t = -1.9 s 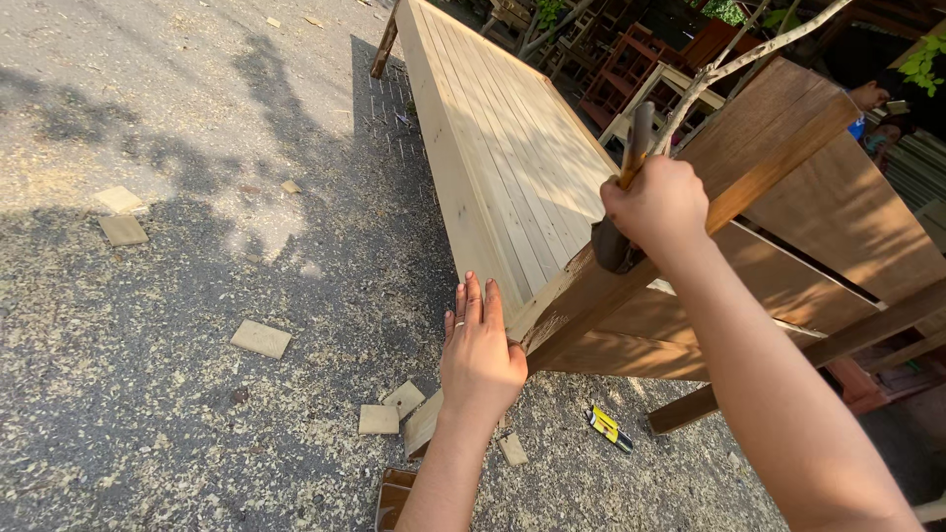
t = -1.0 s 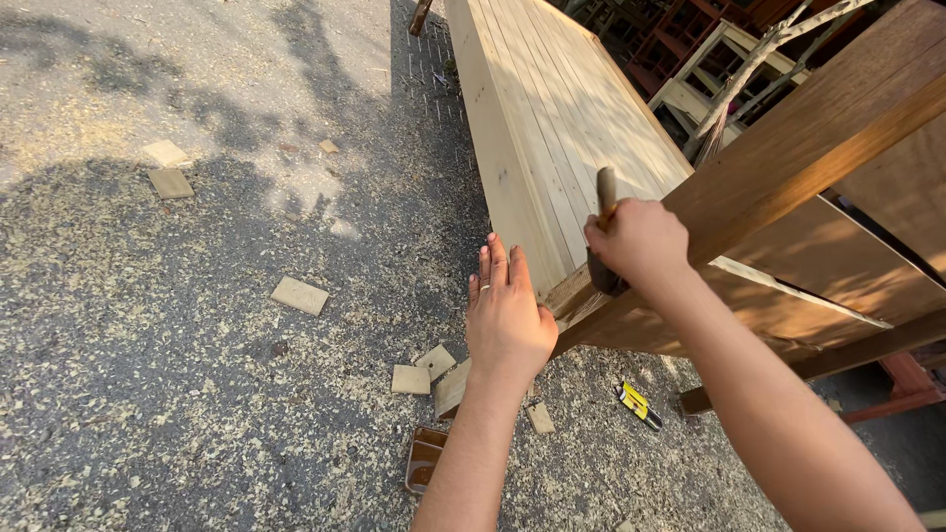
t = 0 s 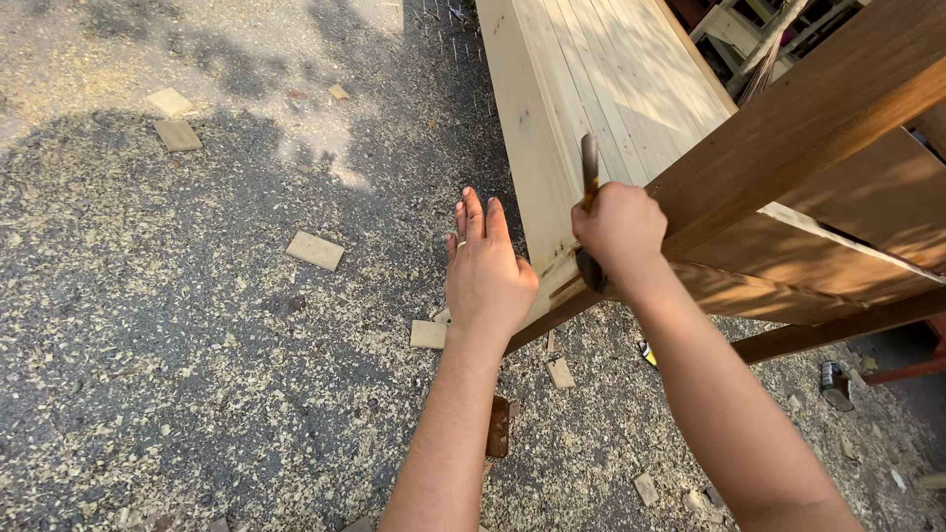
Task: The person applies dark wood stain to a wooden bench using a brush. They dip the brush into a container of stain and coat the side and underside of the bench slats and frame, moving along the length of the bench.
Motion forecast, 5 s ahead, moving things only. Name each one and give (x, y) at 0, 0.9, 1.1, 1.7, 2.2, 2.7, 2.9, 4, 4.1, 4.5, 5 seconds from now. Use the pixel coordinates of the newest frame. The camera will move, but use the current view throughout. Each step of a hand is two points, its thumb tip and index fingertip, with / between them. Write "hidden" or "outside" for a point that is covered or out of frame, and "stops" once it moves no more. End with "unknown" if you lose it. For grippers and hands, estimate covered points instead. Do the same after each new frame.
yellow-handled brush with cloth-wrapped head: (590, 214) (505, 311) (480, 398) (464, 473) (528, 370) (566, 318) (533, 337) (550, 303) (620, 255) (590, 298) (645, 298)
left hand: (508, 260)/(486, 200) (439, 321)/(437, 259) (439, 380)/(447, 317) (414, 391)/(420, 334) (410, 373)/(411, 314) (427, 364)/(427, 305) (437, 356)/(435, 298) (457, 346)/(450, 282) (452, 341)/(446, 278) (476, 348)/(469, 280) (473, 355)/(465, 289)
right hand: (580, 213)/(602, 213) (483, 321)/(501, 321) (466, 407)/(471, 385) (465, 477)/(451, 451) (532, 377)/(516, 344) (555, 326)/(542, 303) (529, 345)/(518, 327) (546, 313)/(532, 290) (611, 260)/(601, 236) (580, 303)/(571, 284) (617, 301)/(607, 281)

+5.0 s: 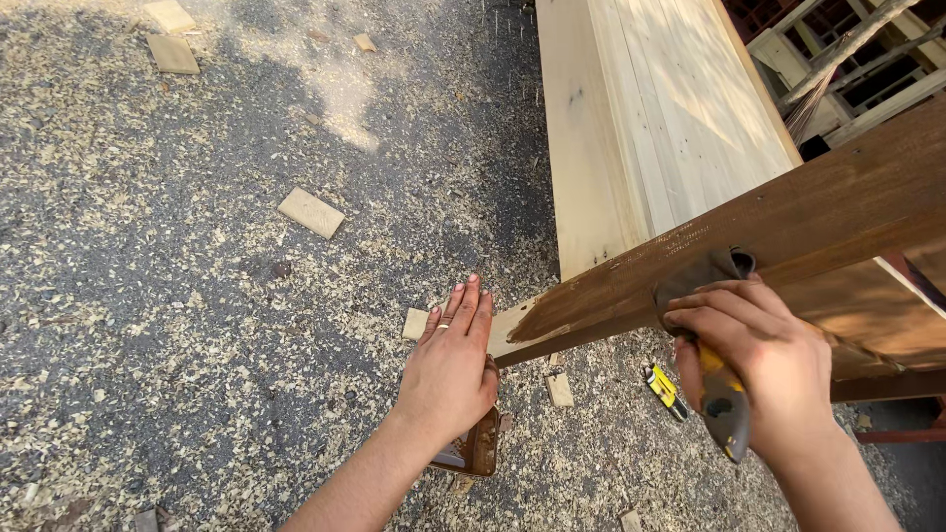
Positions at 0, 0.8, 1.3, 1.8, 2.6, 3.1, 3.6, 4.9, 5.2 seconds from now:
yellow-handled brush with cloth-wrapped head: (712, 343) (699, 354) (681, 297) (568, 217) (538, 241) (535, 246) (497, 283) (517, 283) (510, 313)
left hand: (478, 368)/(481, 290) (510, 369)/(519, 296) (642, 315)/(689, 253) (600, 209)/(587, 222) (575, 239)/(558, 222) (568, 258)/(562, 232) (523, 290)/(514, 270) (540, 301)/(540, 273) (534, 322)/(537, 293)
right hand: (674, 340)/(666, 314) (671, 342)/(664, 313) (687, 309)/(745, 246) (720, 315)/(744, 294) (729, 326)/(748, 314) (688, 318)/(700, 294) (690, 314)/(701, 294) (524, 397)/(509, 381) (512, 395)/(507, 385)

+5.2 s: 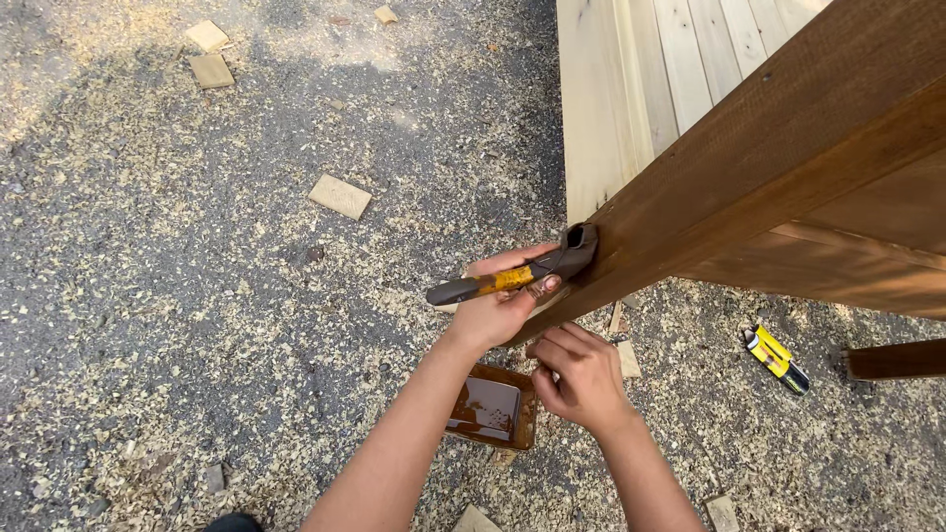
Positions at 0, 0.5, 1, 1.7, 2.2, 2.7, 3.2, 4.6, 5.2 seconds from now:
yellow-handled brush with cloth-wrapped head: (526, 273) (543, 298) (521, 332) (484, 309) (489, 283) (462, 370) (442, 355) (475, 308) (488, 299)
left hand: (555, 281)/(558, 246) (560, 318)/(567, 283) (543, 348)/(550, 315) (504, 304)/(494, 287) (517, 282)/(510, 268) (474, 375)/(460, 381) (458, 353)/(446, 370) (485, 290)/(489, 296) (510, 288)/(503, 287)
right hand: (544, 365)/(537, 354) (528, 379)/(528, 369) (526, 407)/(523, 392) (533, 415)/(521, 408) (489, 413)/(486, 409) (539, 419)/(538, 414) (532, 418)/(522, 416) (525, 427)/(517, 424) (518, 421)/(510, 421)

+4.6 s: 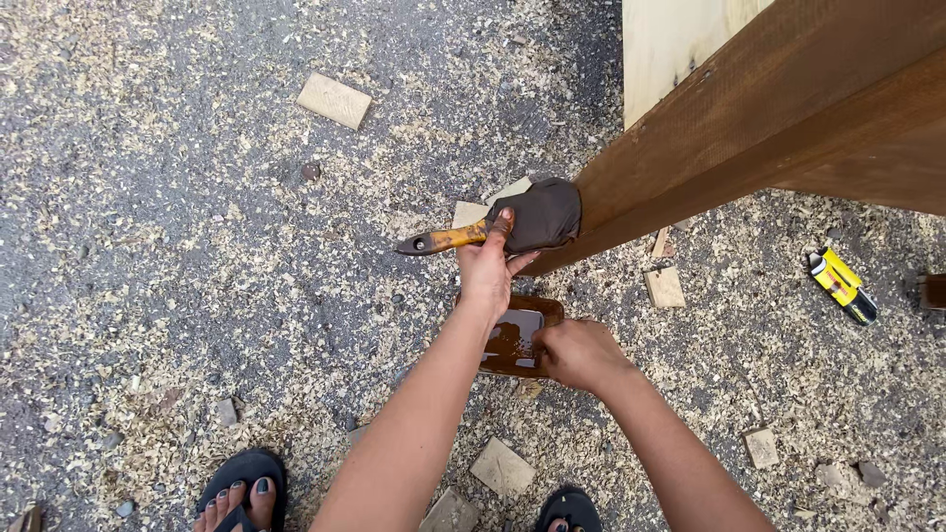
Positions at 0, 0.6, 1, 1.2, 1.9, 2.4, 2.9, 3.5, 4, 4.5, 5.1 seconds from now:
yellow-handled brush with cloth-wrapped head: (497, 228) (512, 216) (493, 244) (519, 223) (489, 196) (523, 171) (486, 218) (496, 216) (479, 222) (484, 269) (506, 225)
left hand: (508, 207)/(513, 214) (539, 202)/(530, 202) (515, 226)/(503, 225) (549, 203)/(537, 201) (496, 181)/(503, 186) (528, 155)/(538, 159) (495, 204)/(494, 213) (518, 205)/(506, 203) (503, 220)/(491, 211) (501, 260)/(491, 259) (526, 214)/(517, 223)
right hand: (552, 358)/(544, 354) (544, 352)/(535, 352) (543, 353)/(528, 348) (546, 356)/(533, 354) (548, 348)/(534, 350) (557, 361)/(543, 357) (558, 361)/(547, 367) (553, 360)/(539, 361) (553, 325)/(542, 301) (575, 311)/(565, 295) (562, 317)/(551, 298)

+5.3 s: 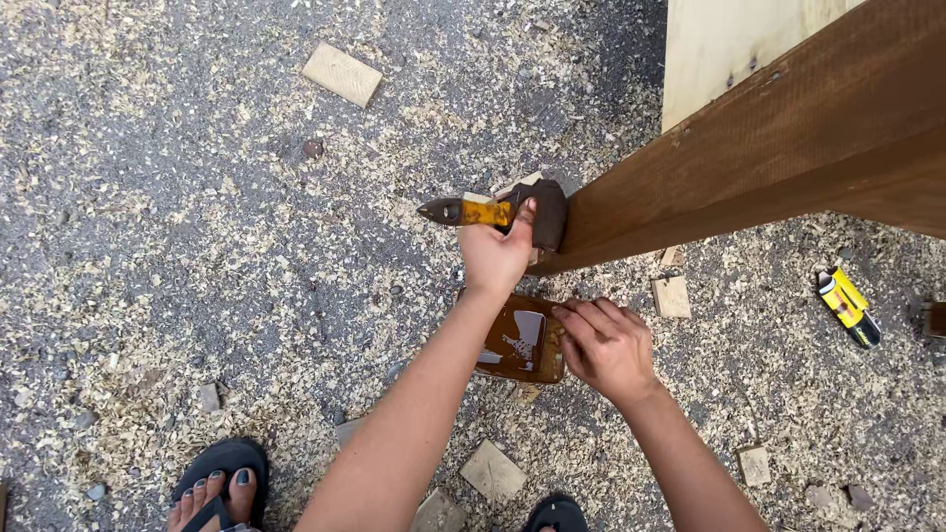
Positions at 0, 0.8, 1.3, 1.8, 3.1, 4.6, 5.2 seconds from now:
yellow-handled brush with cloth-wrapped head: (507, 214) (497, 297) (492, 307) (512, 227) (481, 223) (502, 224) (487, 176)
left hand: (535, 210)/(530, 225) (515, 303)/(492, 319) (508, 310)/(500, 309) (531, 230)/(518, 233) (495, 214)/(490, 227) (516, 225)/(507, 224) (506, 171)/(491, 175)
right hand: (569, 330)/(560, 309) (576, 338)/(567, 320) (566, 344)/(556, 329) (569, 347)/(562, 332) (561, 353)/(547, 339) (556, 360)/(544, 348) (554, 353)/(541, 342)

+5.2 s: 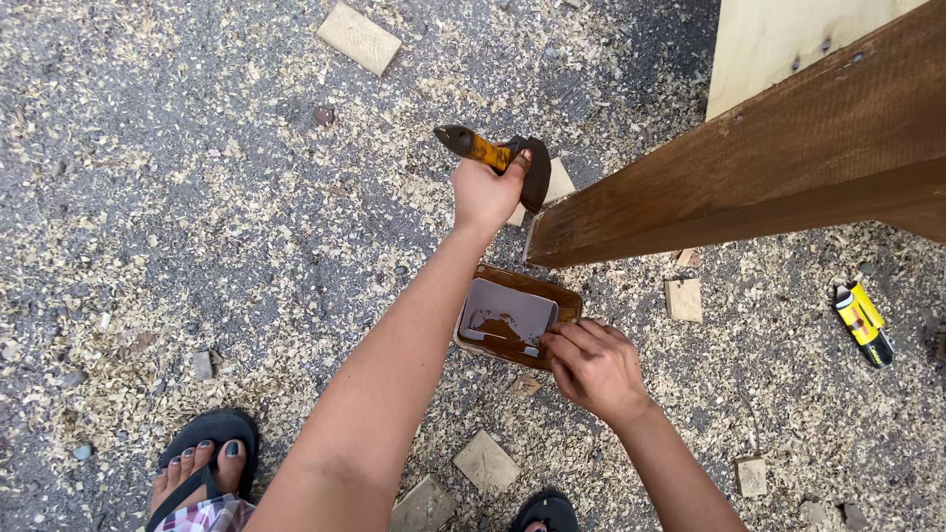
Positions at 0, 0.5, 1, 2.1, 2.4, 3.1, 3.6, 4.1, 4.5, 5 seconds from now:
yellow-handled brush with cloth-wrapped head: (506, 160) (520, 207) (517, 152) (523, 174) (520, 213) (556, 121) (509, 203) (511, 212) (517, 203) (522, 195)
left hand: (526, 157)/(510, 160) (533, 210)/(521, 201) (538, 146)/(524, 135) (544, 169)/(542, 186) (537, 205)/(534, 220) (578, 116)/(579, 133) (524, 185)/(522, 189) (532, 201)/(531, 203) (543, 208)/(537, 194) (544, 207)/(544, 182)
right hand: (560, 349)/(547, 337) (552, 351)/(538, 339) (563, 344)/(551, 332) (554, 347)/(543, 335) (551, 349)/(537, 338) (575, 339)/(572, 317) (576, 342)/(567, 323) stops

